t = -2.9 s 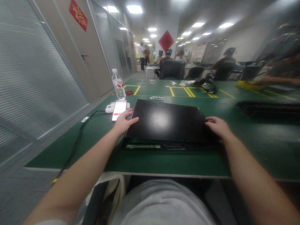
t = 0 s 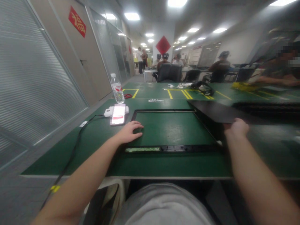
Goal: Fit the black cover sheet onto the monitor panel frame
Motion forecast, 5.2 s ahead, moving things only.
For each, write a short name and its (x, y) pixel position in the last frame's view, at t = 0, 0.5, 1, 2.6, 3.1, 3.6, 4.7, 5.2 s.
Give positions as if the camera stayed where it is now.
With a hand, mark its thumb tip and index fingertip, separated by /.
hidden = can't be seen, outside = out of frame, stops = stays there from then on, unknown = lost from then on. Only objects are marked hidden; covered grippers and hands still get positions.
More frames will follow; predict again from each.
black cover sheet: (227, 113) (220, 114) (220, 113) (204, 106) (179, 118) (164, 118) (160, 120) (165, 122)
left hand: (143, 134)/(144, 129) (142, 133)/(143, 129) (142, 133)/(144, 129) (141, 126)/(141, 121) (133, 119)/(137, 115) (126, 115)/(130, 108) (127, 119)/(126, 113) (133, 122)/(131, 116)
right hand: (233, 119)/(239, 118) (231, 122)/(236, 120) (228, 122)/(230, 117) (224, 116)/(228, 113) (215, 118)/(214, 115) (210, 118)/(205, 115) (206, 117)/(204, 117) (208, 117)/(208, 118)

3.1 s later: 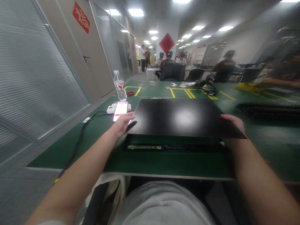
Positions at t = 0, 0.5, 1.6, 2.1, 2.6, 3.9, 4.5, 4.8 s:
black cover sheet: (182, 117) (167, 116) (163, 119) (168, 121) stops
left hand: (135, 116)/(139, 112) (128, 112)/(132, 106) (129, 116)/(129, 110) (135, 119)/(133, 114) (137, 120)/(135, 115) (139, 122)/(137, 115) stops
right hand: (218, 118)/(218, 115) (213, 119)/(208, 115) (209, 117)/(207, 117) (211, 117)/(211, 118) (211, 118)/(210, 119) (209, 122)/(207, 122) stops

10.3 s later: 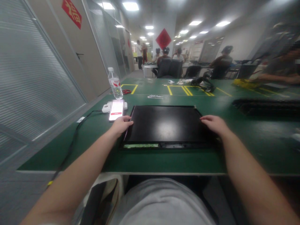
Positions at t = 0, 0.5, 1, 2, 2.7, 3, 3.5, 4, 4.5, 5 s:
left hand: (138, 123)/(133, 120) (137, 124)/(133, 121) (136, 124)/(134, 122) (135, 124)/(134, 124) (134, 124)/(133, 121) (140, 127)/(138, 118) (139, 142)/(145, 127) (138, 142)/(145, 127) (134, 143)/(145, 126) (134, 142)/(145, 126)
right hand: (203, 121)/(200, 121) (203, 121)/(201, 121) (204, 121)/(201, 121) (204, 121)/(202, 120) (203, 121)/(202, 120) (204, 121)/(202, 120) (204, 122)/(202, 120) (206, 124)/(201, 121) (205, 124)/(201, 121) (209, 127)/(202, 121)

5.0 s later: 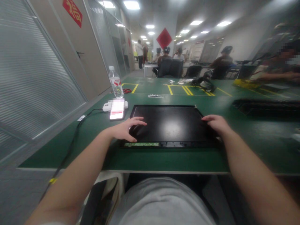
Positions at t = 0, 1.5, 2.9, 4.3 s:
left hand: (135, 141)/(146, 125) (131, 122)/(133, 116) (129, 122)/(130, 119) (133, 119)/(133, 113)

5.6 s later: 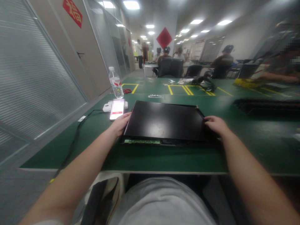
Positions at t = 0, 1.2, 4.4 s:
black cover sheet: (167, 121) (167, 120) (225, 110)
left hand: (137, 114)/(136, 113) (137, 116)/(136, 113) (139, 124)/(140, 122)
right hand: (206, 123)/(203, 120) (205, 123)/(204, 120) (233, 115)/(235, 112)

